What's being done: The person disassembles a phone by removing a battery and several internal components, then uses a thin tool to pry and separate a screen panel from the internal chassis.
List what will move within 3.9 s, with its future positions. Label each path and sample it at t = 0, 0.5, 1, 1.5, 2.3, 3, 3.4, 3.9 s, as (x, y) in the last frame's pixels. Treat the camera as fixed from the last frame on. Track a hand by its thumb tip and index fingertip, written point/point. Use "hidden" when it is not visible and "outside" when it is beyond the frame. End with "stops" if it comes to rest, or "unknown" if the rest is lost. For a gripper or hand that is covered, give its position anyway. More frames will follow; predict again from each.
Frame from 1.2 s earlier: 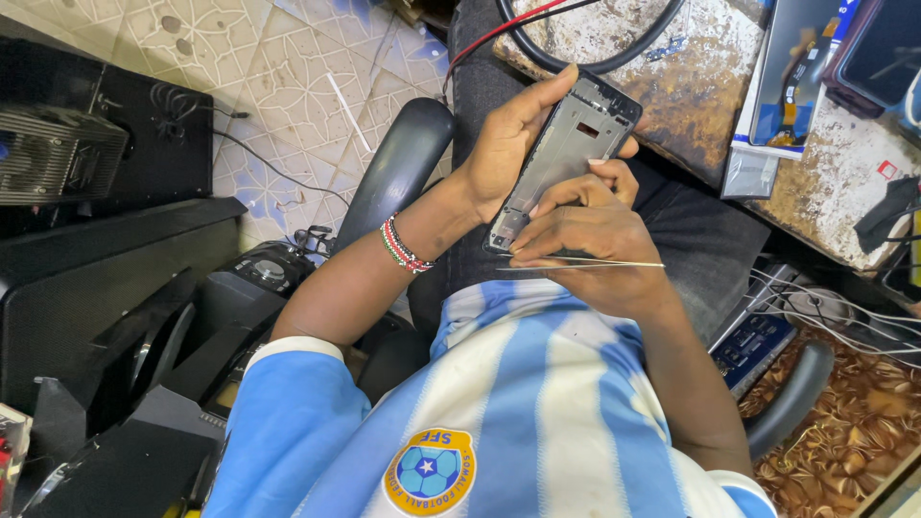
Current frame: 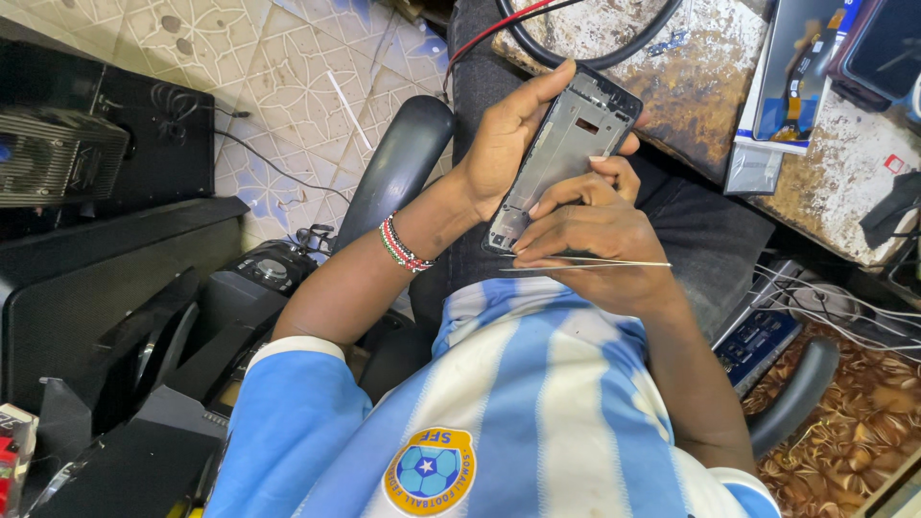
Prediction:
black phone chassis with silver inner plate: (563, 158) (566, 160) (521, 184) (622, 305) (600, 345) (609, 347) (606, 348) (615, 349)
long metal tweezers: (590, 263) (702, 270) (649, 359) (817, 346) (782, 423) (792, 425) (806, 421) (807, 368)
left hand: (566, 65)/(647, 122) (523, 38)/(650, 82) (369, 109)/(589, 34) (555, 207)/(641, 224) (576, 235)/(700, 269) (589, 252)/(705, 284) (586, 255)/(703, 284) (620, 265)/(714, 255)
right hand: (524, 257)/(517, 264) (639, 236)/(624, 228) (567, 361)/(551, 310) (731, 292)/(714, 283) (674, 367)/(737, 358) (699, 354)/(748, 353) (705, 348)/(753, 344) (765, 329)/(760, 284)

